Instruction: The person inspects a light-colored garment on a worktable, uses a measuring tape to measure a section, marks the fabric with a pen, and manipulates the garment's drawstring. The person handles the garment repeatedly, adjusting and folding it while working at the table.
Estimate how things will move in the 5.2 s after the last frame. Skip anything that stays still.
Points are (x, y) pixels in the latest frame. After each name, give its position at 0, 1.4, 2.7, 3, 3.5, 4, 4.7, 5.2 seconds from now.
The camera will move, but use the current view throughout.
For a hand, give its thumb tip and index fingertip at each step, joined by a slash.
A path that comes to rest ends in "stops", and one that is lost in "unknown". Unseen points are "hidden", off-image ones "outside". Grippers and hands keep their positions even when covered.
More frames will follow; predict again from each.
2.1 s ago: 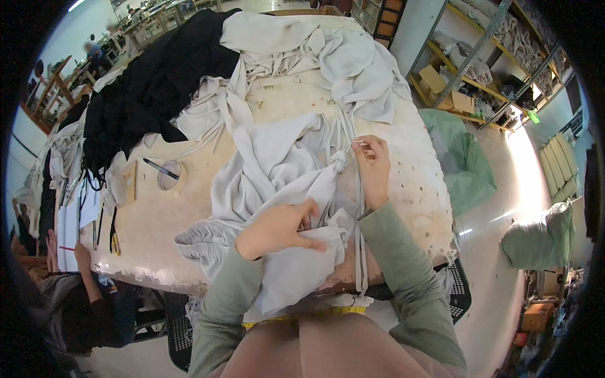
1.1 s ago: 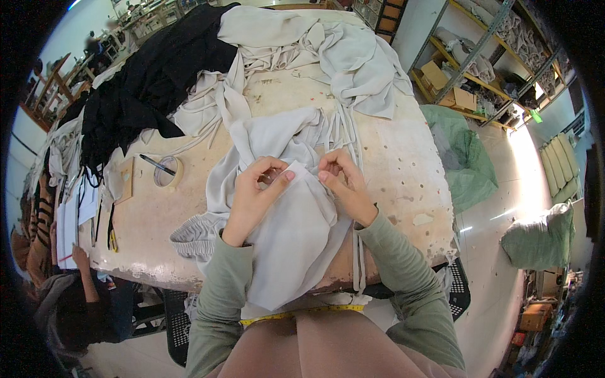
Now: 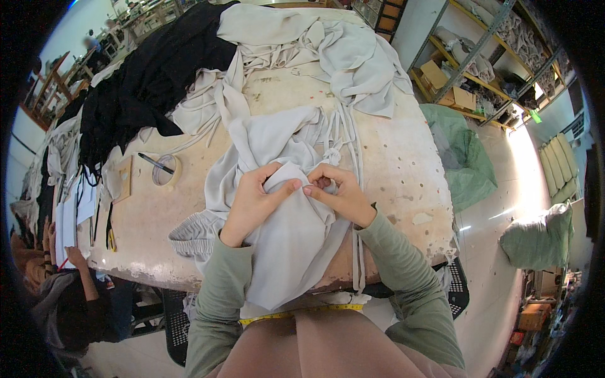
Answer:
light gray garment with drawstrings: (357, 66) (357, 66) (357, 66) (350, 70) (322, 179) (204, 166) (206, 169) (212, 202)
crumpled light gray garment: hidden hidden hidden hidden (382, 69) (365, 68) (303, 186) (345, 141)
left hand: (297, 183)/(293, 177) (288, 171)/(289, 182) outside outside (291, 207)/(291, 186) (183, 183)/(175, 174) (184, 176)/(190, 171) (179, 193)/(194, 171)
right hand: (305, 192)/(310, 189) (301, 207)/(308, 204) (358, 121)/(370, 106) (333, 129)/(333, 120) (345, 268)/(336, 260) (378, 98)/(390, 85) (319, 171)/(328, 128) (376, 80)/(374, 69)

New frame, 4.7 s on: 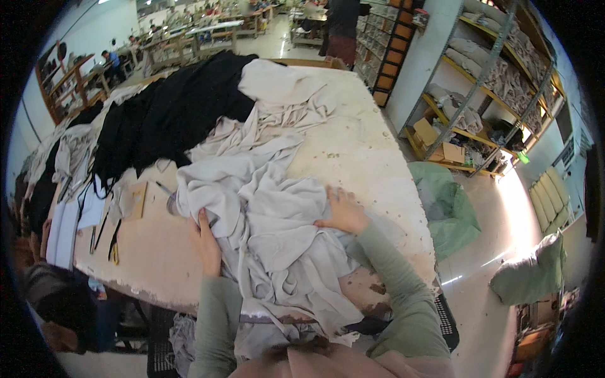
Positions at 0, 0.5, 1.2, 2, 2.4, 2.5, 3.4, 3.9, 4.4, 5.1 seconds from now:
light gray garment with drawstrings: (225, 208) (232, 234) (243, 263) (277, 243) (306, 266) (329, 234) (280, 233) (282, 221) (295, 224) (296, 223)
crumpled light gray garment: (304, 232) (345, 195) (328, 129) stops
left hand: (201, 211)/(204, 208) (196, 225)/(210, 208) (145, 236)/(137, 222) (319, 261)/(319, 250) (354, 148)/(373, 160) (338, 110)/(372, 120) (161, 195)/(163, 210) (310, 244)/(311, 232) (297, 231)/(298, 232) (259, 216)/(261, 213)
right hand: (317, 222)/(327, 184) (371, 144)/(370, 135) (367, 242)/(359, 230) (364, 234)/(360, 223) (333, 237)/(364, 212) (312, 224)/(348, 197) (379, 197)/(381, 193) (326, 242)/(321, 231) (313, 235)/(310, 240) (369, 205)/(377, 183)

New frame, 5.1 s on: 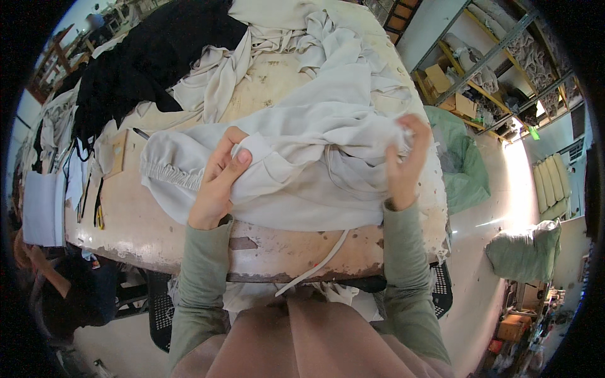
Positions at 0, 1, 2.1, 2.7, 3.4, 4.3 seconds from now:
light gray garment with drawstrings: (293, 165) (307, 216) (278, 195) (280, 200) (284, 220) (274, 218)
left hand: (246, 154)/(249, 151) (204, 198)/(207, 181) (232, 228)/(225, 211) (239, 239)/(231, 215) (236, 214)/(232, 198) (208, 334)/(209, 326)
right hand: (384, 145)/(396, 120) (268, 217)/(245, 166) (259, 237)/(260, 229) (270, 249)/(272, 243) (345, 240)/(344, 223) (257, 332)/(230, 313)

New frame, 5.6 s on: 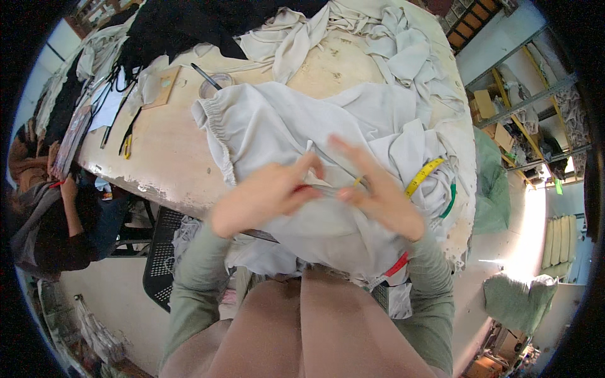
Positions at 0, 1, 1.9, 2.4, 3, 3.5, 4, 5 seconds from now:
light gray garment with drawstrings: (321, 161) (323, 159) (333, 168) (333, 170) (334, 167) (336, 163) stops
multicolored measuring tape: (421, 177) (363, 191) (384, 176) (378, 173) stops
left hand: (308, 184)/(311, 174) (316, 157)/(307, 157) (341, 165)/(332, 158) (344, 166)/(338, 155) (339, 171)/(343, 150) (342, 165)/(346, 149) (340, 165)/(345, 149) (342, 171)/(346, 148)
right hand: (350, 181)/(348, 143) (341, 188)/(334, 186) (367, 178)/(364, 169) (360, 173)/(360, 167) (361, 176)/(359, 168) (354, 177)/(358, 170) (353, 177)/(357, 172) (359, 178)/(359, 172)

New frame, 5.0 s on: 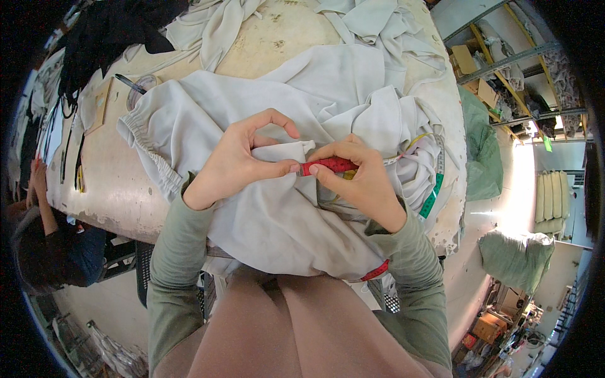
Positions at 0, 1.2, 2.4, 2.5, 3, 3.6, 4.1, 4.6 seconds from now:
light gray garment with drawstrings: (288, 156) (287, 158) (284, 159) (284, 158) (274, 174) stops
multicolored measuring tape: (335, 166) (331, 174) (340, 171) (356, 154) (366, 129) (354, 151) (353, 149) (355, 146)
left hand: (291, 169)/(294, 137) (292, 176)/(291, 138) (288, 165)/(288, 139) (278, 144)/(278, 126) (283, 141)/(296, 133) outside/(385, 365) outside outside
right hand: (316, 173)/(315, 163) (315, 181)/(309, 173) (318, 166)/(318, 157) (330, 142)/(332, 133) (351, 109)/(350, 106) (344, 112)/(343, 108) (343, 111)/(342, 107) (348, 114)/(348, 104)

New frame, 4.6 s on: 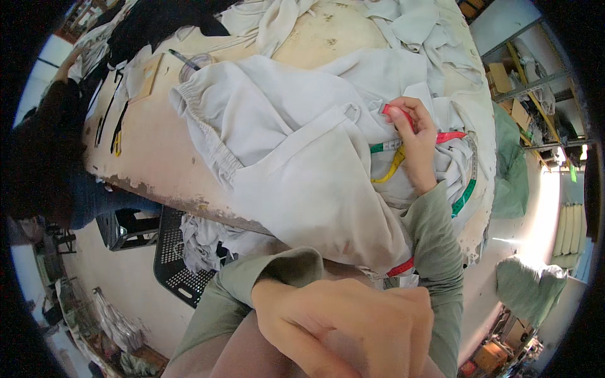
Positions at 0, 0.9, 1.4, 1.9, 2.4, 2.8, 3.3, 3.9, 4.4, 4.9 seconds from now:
light gray garment with drawstrings: (317, 151) (317, 151) (317, 151) (321, 155) (316, 146) (325, 160) (334, 152) (363, 163) (362, 165) (369, 160)
multicolored measuring tape: (395, 145) (319, 267) (303, 272) (306, 277) stops
left hand: outside (128, 200)/(127, 195) (129, 245)/(124, 245) (173, 103)/(181, 112) (192, 90)/(191, 88) (267, 170)/(258, 143) (292, 142)/(294, 102) (253, 138)/(281, 101) (325, 154)/(318, 116) (308, 182)/(320, 157)
right hand: (392, 112)/(392, 103) (449, 307)/(449, 287) (463, 268)/(460, 265) (346, 131)/(356, 131) (341, 151)/(337, 148) (335, 177)/(327, 175) (316, 186)/(312, 178) (364, 151)/(357, 140) (340, 155)/(338, 144) (329, 183)/(327, 168)

